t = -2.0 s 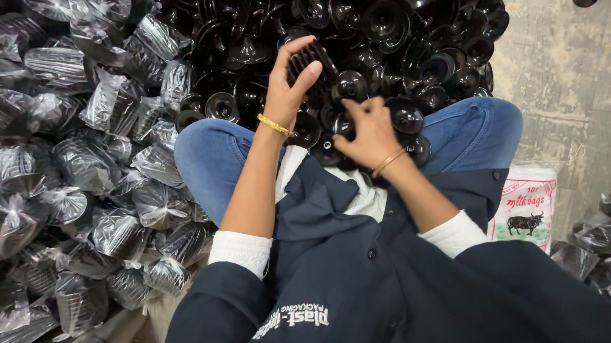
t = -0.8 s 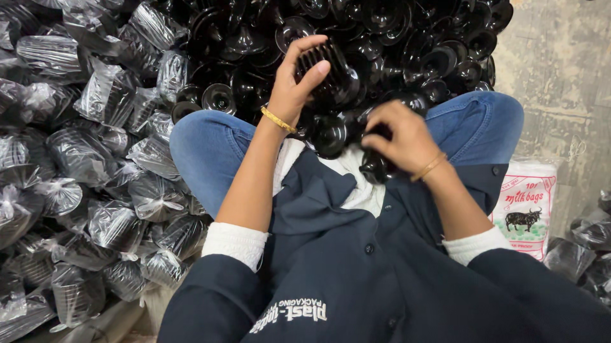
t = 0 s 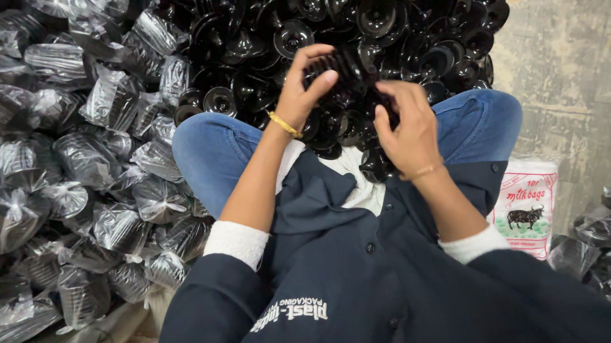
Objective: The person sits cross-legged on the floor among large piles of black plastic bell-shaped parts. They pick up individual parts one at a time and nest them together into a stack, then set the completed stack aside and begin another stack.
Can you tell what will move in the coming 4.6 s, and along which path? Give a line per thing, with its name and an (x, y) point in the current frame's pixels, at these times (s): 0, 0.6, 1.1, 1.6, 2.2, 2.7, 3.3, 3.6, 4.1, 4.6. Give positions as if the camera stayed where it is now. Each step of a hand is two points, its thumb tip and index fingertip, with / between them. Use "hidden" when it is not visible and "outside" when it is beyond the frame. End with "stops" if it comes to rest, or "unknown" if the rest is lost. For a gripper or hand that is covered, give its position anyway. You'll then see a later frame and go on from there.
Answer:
stack of nested black plastic parts: (334, 72) (343, 83) (339, 81) (335, 73) (336, 77) (330, 73) (359, 107) (366, 107) (547, 57) (535, 86)
left hand: (334, 77)/(327, 50) (339, 89)/(338, 64) (332, 82)/(332, 62) (331, 78)/(325, 56) (332, 86)/(327, 63) (328, 80)/(322, 55) (343, 93)/(350, 90) (349, 90)/(356, 100) (333, 82)/(318, 52) (283, 75)/(278, 47)
right hand: (377, 114)/(382, 88) (380, 80)/(385, 64) (372, 103)/(367, 78) (380, 155)/(381, 148) (415, 112)/(411, 81) (401, 149)/(414, 124) (390, 109)/(390, 90) (385, 137)/(399, 84) (509, 81)/(581, 63) (516, 95)/(560, 87)

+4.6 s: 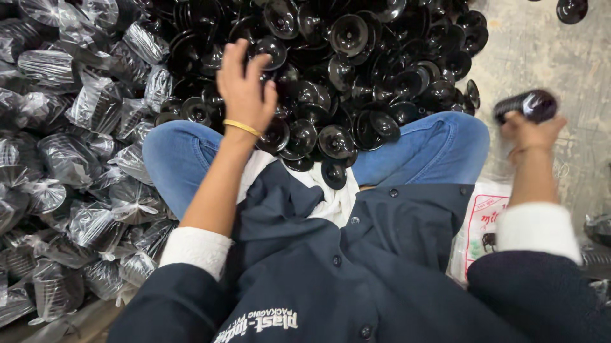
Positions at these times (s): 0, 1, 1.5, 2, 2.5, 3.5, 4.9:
stack of nested black plastic parts: hidden hidden hidden hidden (221, 41) (247, 54) (300, 79)
left hand: (269, 87)/(264, 60) (253, 71)/(240, 42) (245, 38)/(234, 11) (228, 42)/(224, 38) (198, 52)/(203, 45) (247, 55)/(232, 17) (315, 102)/(302, 56)
right hand: (507, 116)/(552, 110) (403, 94)/(404, 81) (399, 103)/(398, 81) (402, 102)/(399, 84) (382, 91)/(378, 69) (299, 92)/(308, 74) (381, 53)/(387, 44)

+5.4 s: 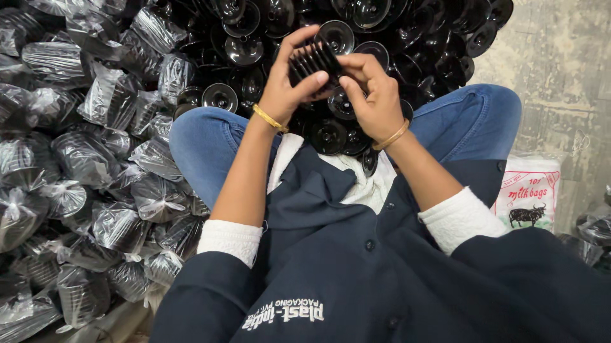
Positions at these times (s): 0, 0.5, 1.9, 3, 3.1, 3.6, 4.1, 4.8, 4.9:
stack of nested black plastic parts: (314, 64) (286, 45) (325, 58) (332, 62) (336, 62) (330, 61) (334, 60) (336, 55) (336, 55)
left hand: (324, 79)/(314, 31) (290, 46)/(274, 17) (309, 49)/(319, 32) (311, 49)/(328, 36) (317, 52)/(331, 38) (297, 38)/(328, 32) (303, 42)/(331, 31) (304, 41)/(328, 27) (304, 43)/(327, 28)
right hand: (346, 77)/(343, 57) (349, 40)/(342, 28) (353, 57)/(346, 35) (379, 46)/(377, 28) (367, 47)/(364, 27) (360, 69)/(351, 39) (355, 75)/(356, 39) (337, 84)/(364, 19) (335, 86)/(366, 18)

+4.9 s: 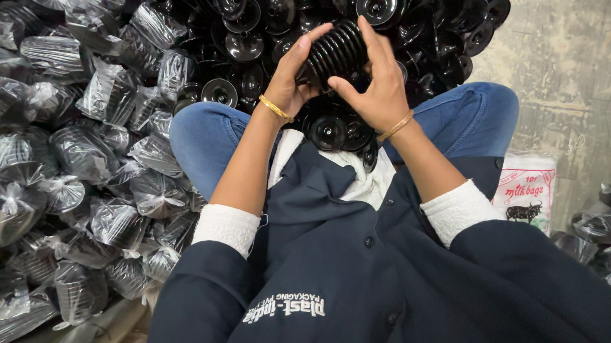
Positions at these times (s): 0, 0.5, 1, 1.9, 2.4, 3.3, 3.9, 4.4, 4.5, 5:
stack of nested black plastic parts: (335, 52) (367, 45) (524, 92) hidden hidden hidden hidden hidden hidden hidden
stack of nested black plastic parts: hidden hidden hidden hidden (311, 58) (311, 58) (325, 52) (307, 47) (293, 41) (301, 44)
left hand: (304, 40)/(327, 26) (297, 45)/(320, 32) (264, 40)/(268, 36) (286, 47)/(289, 40) (311, 53)/(310, 33) (315, 52)/(317, 29) (318, 53)/(317, 23) (299, 39)/(301, 18) (275, 29)/(275, 8) (310, 46)/(297, 13)
right hand: (334, 84)/(366, 16) (356, 85)/(386, 25) (514, 96)/(531, 92) (362, 76)/(376, 42) (338, 90)/(353, 36) (383, 45)/(377, 41) (341, 60)/(345, 39) (338, 62)/(328, 42) (334, 46)/(328, 31) (353, 71)/(357, 56)

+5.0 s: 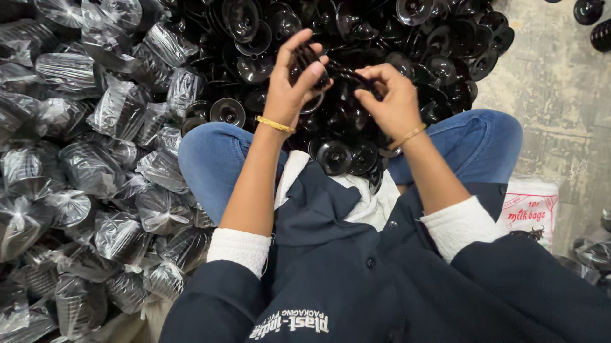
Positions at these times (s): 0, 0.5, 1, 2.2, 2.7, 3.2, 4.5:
stack of nested black plastic parts: (309, 65) (330, 72) (328, 77) (306, 63) (322, 70) (311, 61) (310, 61)
left hand: (318, 68)/(306, 35) (341, 88)/(327, 44) (347, 96)/(333, 54) (326, 71)/(306, 37) (338, 83)/(326, 47) (328, 70)/(309, 35) (321, 68)/(305, 32)
right hand: (359, 91)/(364, 77) (346, 88)/(346, 65) (376, 90)/(375, 65) (350, 75)/(368, 46) (361, 73)/(367, 47) (357, 69)/(346, 50) (362, 90)/(365, 72)

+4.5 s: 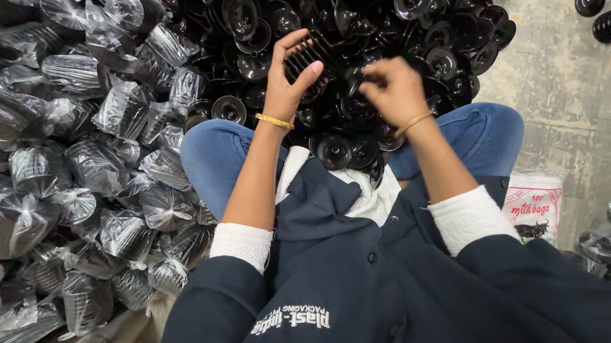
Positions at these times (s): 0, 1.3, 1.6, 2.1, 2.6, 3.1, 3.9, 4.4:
stack of nested black plastic parts: (309, 59) (343, 83) (345, 88) (341, 79) (345, 77) (346, 76) (341, 70) (564, 37)
left hand: (321, 65)/(305, 30) (341, 96)/(343, 62) (345, 99)/(348, 65) (334, 76)/(335, 60) (324, 63)/(340, 60) (320, 61)/(338, 58) (313, 61)/(329, 53) (296, 79)/(295, 65)
right hand: (362, 87)/(365, 69) (376, 51)/(363, 44) (368, 55)/(347, 44) (374, 84)/(371, 54) (371, 84)/(374, 51) (354, 92)/(371, 49) (338, 117)/(337, 57) (537, 48)/(606, 36)

